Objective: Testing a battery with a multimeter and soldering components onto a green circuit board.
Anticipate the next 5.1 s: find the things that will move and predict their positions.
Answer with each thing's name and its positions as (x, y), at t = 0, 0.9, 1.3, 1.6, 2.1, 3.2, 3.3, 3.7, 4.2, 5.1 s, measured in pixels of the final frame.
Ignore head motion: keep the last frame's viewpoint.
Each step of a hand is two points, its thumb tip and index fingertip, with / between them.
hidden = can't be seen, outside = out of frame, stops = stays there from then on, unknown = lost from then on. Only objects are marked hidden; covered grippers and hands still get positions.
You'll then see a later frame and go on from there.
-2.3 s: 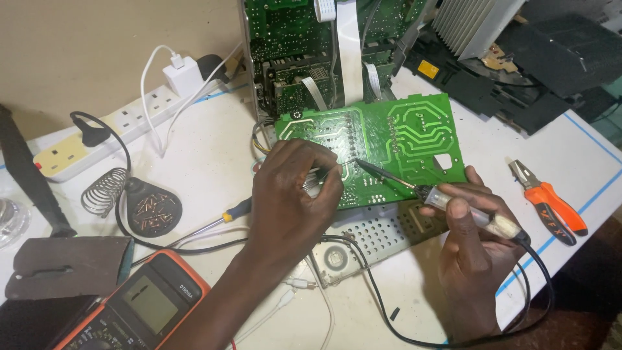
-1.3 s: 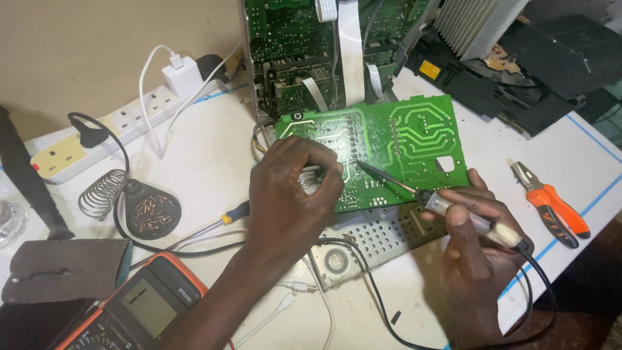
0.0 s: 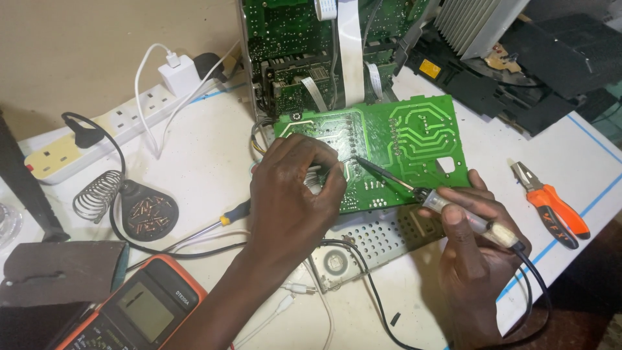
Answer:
soldering iron with clear handle: (445, 205) (466, 223) (543, 158) (512, 136) (484, 157) (477, 159) (478, 159) (477, 158) (478, 159) (481, 162)
spool of solder wire: (315, 178) (379, 251) (363, 149) (360, 129) (358, 141) (356, 139) stops
left hand: (333, 168)/(331, 178) (428, 243)/(418, 247) (395, 150)/(394, 161) (377, 121)/(379, 134) (376, 128)/(372, 136) stops
right hand: (451, 210)/(445, 198) (440, 236)/(470, 216) (564, 171)/(552, 151) (543, 139)/(533, 134) (507, 160)/(509, 155) (496, 167)/(501, 155) (495, 167)/(501, 156) (495, 167)/(501, 156) (496, 166)/(501, 156) (504, 169)/(504, 161)

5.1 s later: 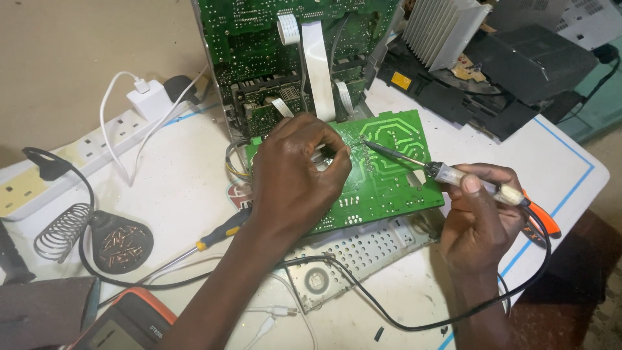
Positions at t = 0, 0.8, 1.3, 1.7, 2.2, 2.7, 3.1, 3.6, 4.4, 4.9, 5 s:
soldering iron with clear handle: (449, 175) (448, 177) (447, 176) (493, 173) (550, 190) (517, 193) (512, 209) (501, 202) (495, 207) stops
spool of solder wire: (322, 158) (321, 158) (321, 159) (314, 154) (316, 153) (390, 168) hidden hidden hidden hidden hidden
left hand: (340, 150)/(339, 159) (339, 150)/(336, 158) (340, 150)/(338, 159) (337, 150)/(338, 157) (343, 149)/(342, 155) (409, 156)/(410, 161) (413, 170)/(413, 168) (409, 173)/(411, 166) (407, 171)/(409, 166) (408, 168)/(410, 163) (408, 165)/(410, 161)
right hand: (470, 181)/(470, 173) (467, 184)/(471, 175) (467, 184)/(470, 174) (516, 181)/(507, 171) (594, 205)/(563, 182) (507, 194)/(533, 194) (526, 212)/(529, 211) (514, 207)/(516, 207) (509, 212)/(513, 211) (503, 214)/(513, 211) (503, 214)/(513, 212)

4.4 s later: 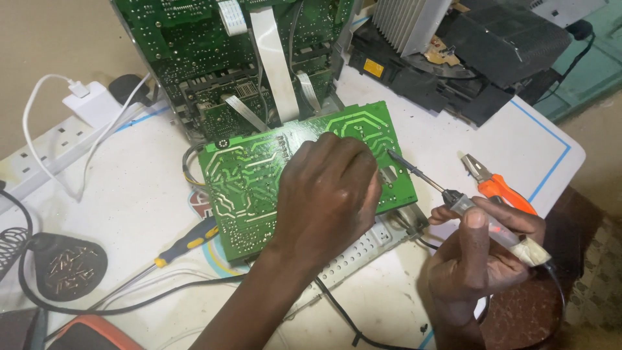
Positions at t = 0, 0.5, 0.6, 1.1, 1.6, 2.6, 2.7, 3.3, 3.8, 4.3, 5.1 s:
soldering iron with clear handle: (464, 206) (460, 206) (460, 206) (461, 204) (461, 204) (460, 194) (461, 194) (460, 193) (460, 195) (462, 195) (474, 204)
left hand: (373, 169)/(374, 165) (375, 167)/(375, 162) (374, 163)/(375, 159) (371, 158)/(372, 156) (375, 165)/(376, 156) (370, 159)/(371, 149) (371, 159)/(371, 149) (372, 156)/(368, 150) (372, 157)/(368, 154) (361, 150)/(363, 147) (367, 170)/(370, 172)
right hand: (477, 213)/(482, 209) (471, 215)/(482, 210) (470, 215)/(482, 211) (472, 211)/(483, 206) (472, 210)/(482, 204) (474, 204)/(478, 197) (471, 204)/(477, 197) (472, 205)/(454, 206) (473, 204)/(454, 201) (476, 205)/(469, 198) (456, 209)/(472, 186)

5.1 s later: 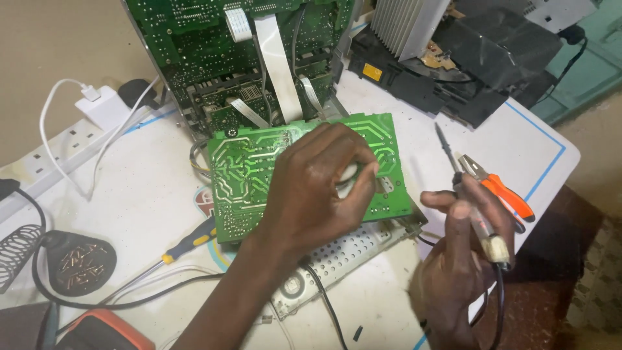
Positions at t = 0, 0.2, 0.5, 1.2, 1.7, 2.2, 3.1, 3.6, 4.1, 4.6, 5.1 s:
soldering iron with clear handle: (469, 197) (462, 189) (465, 193) (494, 155) (468, 203) (461, 200) (460, 201) (461, 200) (460, 195) stops
spool of solder wire: (347, 178) (368, 200) (373, 204) (342, 177) (343, 178) (342, 179) (342, 180) (342, 179) (345, 175) stops
left hand: (368, 166)/(371, 168) (405, 196)/(404, 198) (418, 212)/(412, 215) (369, 162)/(368, 165) (360, 164)/(362, 167) (356, 164)/(357, 165) (357, 164)/(358, 167) (356, 162)/(359, 165) (359, 158)/(361, 160) stops
right hand: (453, 203)/(468, 181) (423, 201)/(454, 177) (427, 209)/(456, 188) (497, 161)/(499, 143) (477, 216)/(470, 216) (467, 211)/(469, 202) (469, 211)/(467, 205) (470, 212)/(465, 208) (472, 208)/(468, 198) (468, 210)/(469, 193) (467, 207)/(464, 194)

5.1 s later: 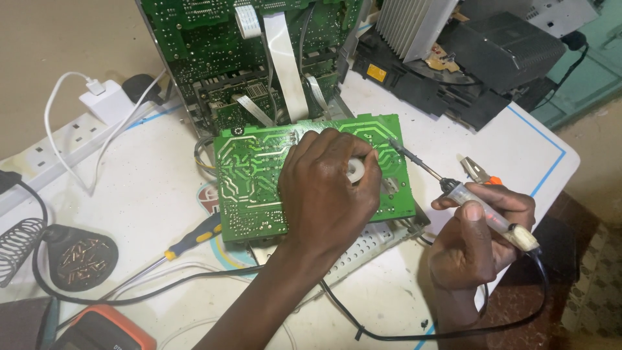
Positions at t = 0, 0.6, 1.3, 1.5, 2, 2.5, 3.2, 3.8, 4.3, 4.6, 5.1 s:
soldering iron with clear handle: (462, 194) (479, 195) (470, 195) (469, 196) (468, 195) (477, 198) (473, 200) (470, 200) (470, 199) (487, 205) (480, 207)
spool of solder wire: (353, 170) (367, 165) (368, 171) (369, 172) (369, 172) (366, 173) (370, 176) stops
left hand: (368, 157)/(369, 157) (380, 147)/(377, 149) (381, 154)/(377, 157) (379, 154)/(377, 158) (380, 153)/(377, 157) (378, 157)/(377, 161) (382, 155)/(379, 158) (381, 155)/(379, 159) (381, 158)/(379, 159) stops
right hand: (472, 208)/(469, 195) (491, 210)/(490, 195) (483, 209)/(479, 197) (481, 211)/(474, 204) (480, 209)/(471, 203) (489, 214)/(484, 207) (487, 216)/(484, 202) (485, 215)/(477, 210) (483, 215)/(472, 216) (505, 219)/(471, 214) (503, 223)/(477, 222)

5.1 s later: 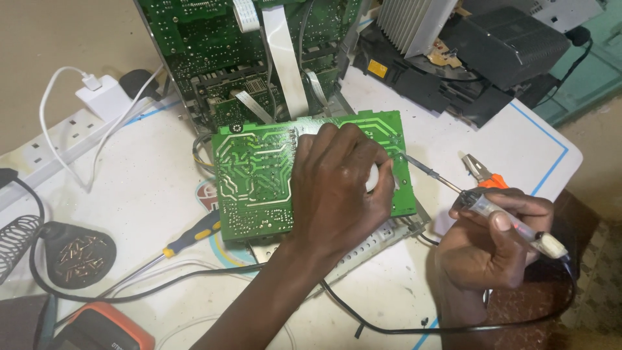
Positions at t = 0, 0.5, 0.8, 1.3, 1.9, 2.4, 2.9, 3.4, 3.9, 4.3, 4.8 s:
soldering iron with clear handle: (482, 206) (481, 207) (480, 208) (480, 209) (492, 211) (486, 213) (486, 214) (481, 221) (474, 223) (470, 225) (482, 179)
spool of solder wire: (370, 178) (371, 179) (371, 179) (373, 179) (374, 184) (379, 187) (381, 188) (383, 191) (384, 192) (371, 174) (351, 160)
left hand: (383, 160)/(380, 161) (384, 159)/(380, 162) (384, 159)/(380, 163) (386, 160)/(381, 161) (389, 170)/(386, 171) (391, 167)/(387, 169) (394, 167)/(387, 169) (393, 168)/(388, 168) (391, 169)/(389, 165) (383, 167)/(382, 161) (369, 159)/(366, 153)
right hand: (506, 223)/(479, 222) (499, 222)/(486, 220) (503, 220)/(482, 216) (500, 222)/(487, 214) (515, 225)/(496, 217) (514, 227)/(491, 222) (512, 228)/(488, 223) (498, 235)/(480, 232) (491, 236)/(473, 239) (483, 239)/(493, 227) (484, 188)/(491, 174)

